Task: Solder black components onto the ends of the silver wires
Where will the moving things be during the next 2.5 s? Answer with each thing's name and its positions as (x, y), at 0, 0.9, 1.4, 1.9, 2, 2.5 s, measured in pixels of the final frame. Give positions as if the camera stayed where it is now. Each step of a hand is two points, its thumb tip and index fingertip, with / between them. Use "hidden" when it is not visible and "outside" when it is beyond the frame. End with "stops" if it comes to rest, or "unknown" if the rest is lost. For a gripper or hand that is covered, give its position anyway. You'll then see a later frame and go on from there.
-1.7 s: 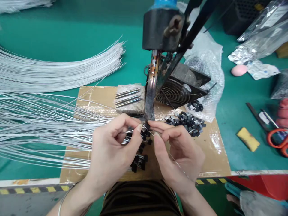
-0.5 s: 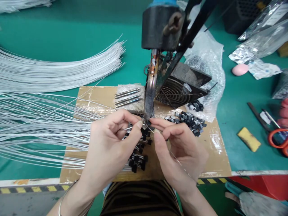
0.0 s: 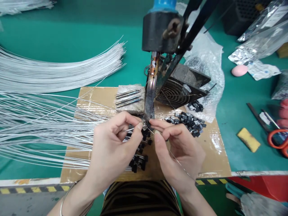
thin solder wire: (173, 157) (167, 156) (168, 157) (167, 161) (167, 161) (170, 161)
silver wire leads: (130, 130) (131, 143) (133, 145) (131, 145) (132, 146) (132, 147)
small black component: (146, 125) (144, 134) (146, 135) stops
left hand: (141, 127)/(140, 131) (135, 141)/(141, 141) (137, 142)/(143, 144) (134, 144)/(141, 144) (134, 145)/(142, 143) (135, 143)/(142, 144)
right hand: (155, 137)/(160, 143) (147, 139)/(144, 133) (151, 140)/(146, 136) (148, 143)/(144, 136) (148, 142)/(144, 137) (149, 145)/(144, 139)

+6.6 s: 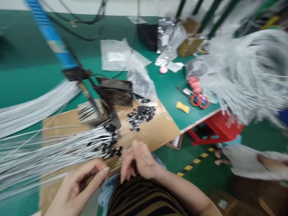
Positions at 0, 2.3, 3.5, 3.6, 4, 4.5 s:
thin solder wire: hidden (155, 125) (124, 151) (123, 152) (127, 153) (128, 149)
silver wire leads: hidden (18, 100) (78, 169) (79, 170) (84, 167) (97, 154)
small black component: hidden (38, 106) (99, 158) (99, 158) (107, 156) (109, 146)
left hand: (103, 177)/(101, 183) (38, 101)/(35, 101) (84, 167)/(86, 171) (85, 168)/(87, 173) (93, 163)/(94, 172) (96, 158)/(102, 160)
right hand: (130, 145)/(120, 183) (158, 114)/(145, 126) (103, 160)/(106, 161) (103, 161)/(106, 161) (111, 160)/(111, 162) (113, 151)/(119, 153)

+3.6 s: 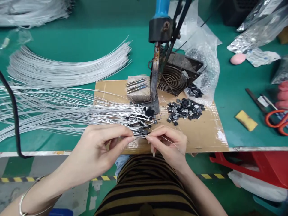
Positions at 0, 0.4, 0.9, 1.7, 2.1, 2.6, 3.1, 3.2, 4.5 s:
thin solder wire: (168, 141) (170, 144) (171, 140) (178, 135) (168, 132) (178, 130) (170, 128) (170, 128) (174, 126)
silver wire leads: (126, 137) (129, 137) (139, 129) (135, 123) (138, 123) (137, 122) (135, 121) (135, 122) (139, 124)
small black component: (144, 136) (150, 137) (151, 128) (155, 121) (155, 121) (155, 121) hidden hidden hidden
left hand: (131, 139)/(132, 144) (138, 138)/(135, 145) (139, 133)/(141, 137) (144, 123)/(143, 129) (144, 123)/(144, 127) (142, 122)/(143, 126) (145, 120)/(143, 124) (146, 121)/(144, 126) (147, 124)/(147, 129)
right hand: (145, 139)/(149, 141) (150, 141)/(152, 144) (153, 134)/(156, 137) (160, 124)/(160, 122) (155, 123)/(154, 117) (169, 119)/(157, 120) (153, 122)/(147, 120) (152, 122)/(147, 120) (154, 121)/(152, 126)

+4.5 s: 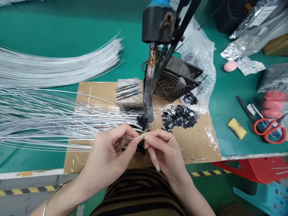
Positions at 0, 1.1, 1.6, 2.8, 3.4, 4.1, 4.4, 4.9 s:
thin solder wire: (170, 143) (173, 140) (170, 146) (170, 142) (171, 143) (170, 146) (201, 156) (192, 158)
silver wire leads: (130, 139) (132, 136) (128, 134) (132, 138) (132, 138) (132, 137) (127, 133) (128, 132)
left hand: (139, 138)/(139, 144) (140, 135)/(141, 140) (137, 133)/(139, 134) (138, 140)/(142, 140) (138, 139)/(141, 139) (139, 137)/(142, 137) (136, 132)/(138, 130) (137, 131)/(139, 130)
right hand: (147, 136)/(145, 142) (148, 132)/(145, 139) (147, 134)/(143, 131) (148, 135)/(146, 139) (149, 135)/(146, 138) (148, 134)/(145, 135) (174, 133)/(176, 128) (172, 135)/(174, 131)

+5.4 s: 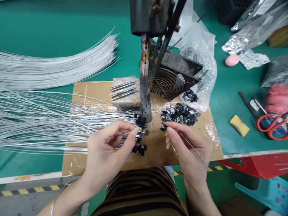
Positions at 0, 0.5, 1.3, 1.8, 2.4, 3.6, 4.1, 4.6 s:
thin solder wire: (191, 146) (173, 146) (172, 145) (171, 152) (171, 145) (171, 138) stops
silver wire leads: (125, 134) (126, 136) (128, 134) (127, 128) (126, 122) (125, 117) stops
small black component: (165, 127) (144, 131) (143, 131) (143, 123) (141, 116) (141, 112) stops
left hand: (134, 132)/(135, 133) (138, 135)/(140, 137) (140, 133)/(141, 138) (140, 126)/(140, 130) (139, 120)/(138, 123) (138, 115)/(139, 116) stops
right hand: (169, 130)/(168, 126) (150, 132)/(147, 128) (147, 131)/(143, 126) (156, 131)/(154, 124) (149, 128)/(154, 134) (149, 121)/(155, 128) stops

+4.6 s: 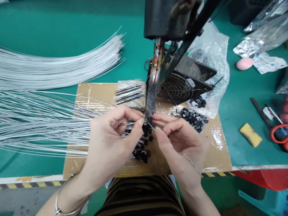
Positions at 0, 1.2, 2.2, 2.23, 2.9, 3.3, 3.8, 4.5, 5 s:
thin solder wire: (180, 152) (180, 154) (179, 153) (179, 153) (178, 153) (177, 157) stops
right hand: (157, 129)/(162, 139) (155, 130)/(161, 139) (155, 131)/(159, 137) (155, 131)/(159, 137) (154, 132)/(158, 137) (153, 133)/(155, 136) stops

